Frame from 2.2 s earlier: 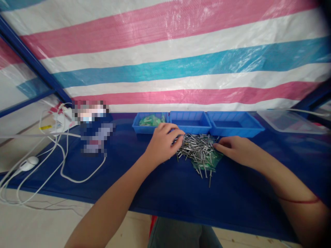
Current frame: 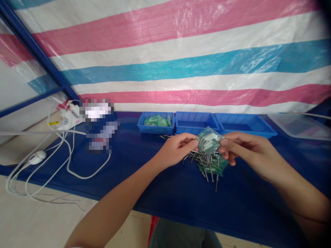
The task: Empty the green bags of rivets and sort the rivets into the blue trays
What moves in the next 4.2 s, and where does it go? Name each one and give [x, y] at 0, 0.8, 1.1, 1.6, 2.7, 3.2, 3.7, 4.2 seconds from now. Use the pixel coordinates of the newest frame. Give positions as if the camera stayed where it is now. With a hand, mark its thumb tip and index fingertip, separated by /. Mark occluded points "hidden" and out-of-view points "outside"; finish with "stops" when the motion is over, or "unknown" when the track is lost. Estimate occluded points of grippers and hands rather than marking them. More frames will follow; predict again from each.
small green plastic bag: [209, 141] [201, 137] [162, 116] [163, 122] [158, 121] stops
small green plastic bag: [220, 164] [220, 164] [220, 164] [223, 162] [200, 134] [197, 133] [198, 134] [194, 131]
left hand: [199, 144]/[200, 143] [192, 137]/[192, 129] [156, 116]/[154, 111] [161, 121]/[161, 117] [197, 142]/[192, 149] [187, 135]/[186, 140] [187, 134]/[188, 133] [183, 133]/[182, 131]
right hand: [221, 145]/[220, 149] [218, 144]/[215, 133] [221, 162]/[226, 161] [224, 167]/[221, 158] [209, 129]/[211, 127] [208, 133]/[208, 135] [210, 132]/[209, 133] [211, 136]/[210, 130]

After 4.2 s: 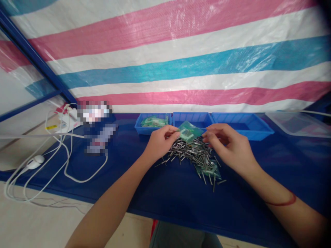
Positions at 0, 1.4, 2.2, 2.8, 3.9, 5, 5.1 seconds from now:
small green plastic bag: [190, 132] [156, 121] [156, 121] [156, 121] [156, 121] hidden hidden
small green plastic bag: [208, 169] [211, 166] [219, 158] [215, 148] [203, 133] [175, 119] [162, 112]
left hand: [179, 134]/[179, 132] [217, 187]/[220, 183] [211, 174]/[226, 170] [203, 150]/[205, 138] [191, 135]/[192, 137] [167, 120]/[168, 115] [154, 113]/[154, 107]
right hand: [207, 136]/[206, 131] [220, 176]/[214, 164] [229, 160]/[229, 159] [228, 155]/[224, 143] [215, 132]/[212, 134] [210, 137]/[209, 131] [211, 137]/[209, 131]

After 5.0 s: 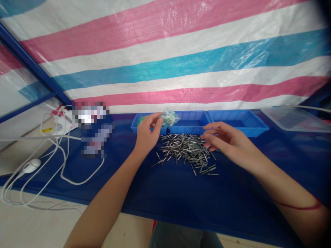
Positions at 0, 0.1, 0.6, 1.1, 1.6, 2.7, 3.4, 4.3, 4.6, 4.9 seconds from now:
small green plastic bag: [170, 118] [156, 112] [144, 117] [152, 121] [149, 121] stops
small green plastic bag: hidden hidden [195, 146] [195, 146] [195, 146] [195, 146] [195, 146] [199, 135] [192, 136] [191, 132]
left hand: [161, 120]/[163, 115] [148, 113]/[148, 107] [138, 115]/[137, 110] [154, 120]/[152, 117] [168, 125]/[169, 121] [195, 158]/[193, 145] [193, 160]/[192, 151] [194, 151]/[191, 134] [188, 140]/[185, 143] [187, 138]/[185, 141]
right hand: [204, 136]/[204, 130] [205, 136]/[204, 130] [206, 136]/[205, 132] [203, 140]/[201, 137] [195, 156]/[189, 154] [202, 146]/[200, 148] [197, 141]/[198, 144] [210, 134]/[210, 136] [203, 137]/[204, 137] [195, 141]/[194, 143]

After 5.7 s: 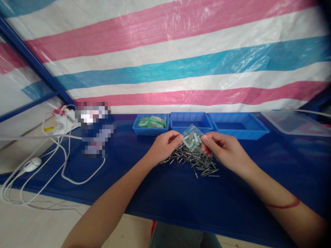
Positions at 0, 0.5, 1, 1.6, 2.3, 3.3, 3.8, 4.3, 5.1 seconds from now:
small green plastic bag: [192, 138] [193, 136] [188, 134] [153, 122] stops
small green plastic bag: hidden hidden hidden [196, 147] [196, 147] [195, 147] [197, 139] [193, 139] [195, 137]
left hand: [183, 137]/[183, 141] [183, 133]/[185, 136] [180, 133]/[181, 129] [146, 120]/[146, 117] [203, 175]/[200, 152] [202, 170]/[200, 146] [188, 141]/[189, 143] [185, 138]/[186, 142] [184, 134]/[186, 136]
right hand: [201, 138]/[202, 150] [207, 134]/[202, 137] [201, 142]/[199, 135] [196, 153]/[195, 152] [201, 150]/[195, 145] [201, 146]/[197, 147] [205, 138]/[201, 137] [200, 141]/[199, 139] [208, 134]/[205, 135]

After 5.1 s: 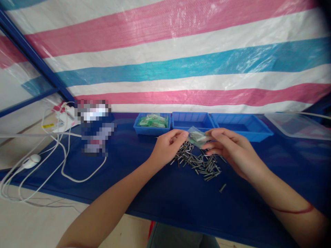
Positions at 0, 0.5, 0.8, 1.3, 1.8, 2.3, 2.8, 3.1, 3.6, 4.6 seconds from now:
small green plastic bag: [198, 137] [171, 122] [147, 119] [153, 120] stops
pile of metal rivets: [198, 158] [198, 158] [198, 158] [198, 158] [196, 156] [197, 157] [193, 156] [193, 156] [193, 156] [188, 152]
left hand: [187, 134]/[188, 136] [166, 120]/[166, 118] [137, 116]/[140, 112] [174, 138]/[172, 130] [188, 170]/[187, 140] [195, 173]/[191, 142] [173, 138]/[169, 126] [163, 133]/[162, 126] [163, 131]/[163, 125] [184, 162]/[186, 145]
right hand: [211, 134]/[208, 135] [214, 131]/[213, 130] [216, 132]/[216, 128] [216, 161]/[213, 140] [209, 181]/[201, 146] [197, 146]/[194, 131] [196, 133]/[189, 130] [208, 131]/[209, 116] [220, 130]/[219, 124] [191, 161]/[189, 147]

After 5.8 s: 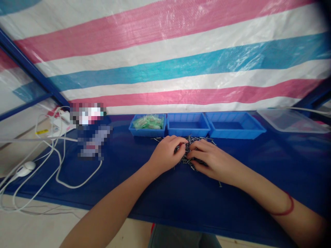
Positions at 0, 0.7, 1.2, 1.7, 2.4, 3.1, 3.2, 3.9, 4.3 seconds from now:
single metal rivet: hidden [189, 143] [191, 143] [191, 143] [198, 127] stops
single metal rivet: hidden hidden hidden hidden hidden [204, 168] [204, 169] [190, 143] [192, 143]
left hand: [184, 146]/[188, 145] [193, 147]/[190, 144] [189, 144]/[189, 144] [191, 148]/[192, 147] [211, 186]/[210, 176] [201, 170]/[197, 170] [201, 171]/[196, 170] [191, 147]/[189, 146] [193, 148]/[195, 149]
right hand: [193, 160]/[189, 163] [193, 148]/[189, 146] [192, 148]/[189, 149] [195, 146]/[197, 147] [201, 134]/[199, 128] [198, 141]/[195, 140] [198, 141]/[195, 140] [193, 148]/[190, 144] [193, 144]/[190, 142]

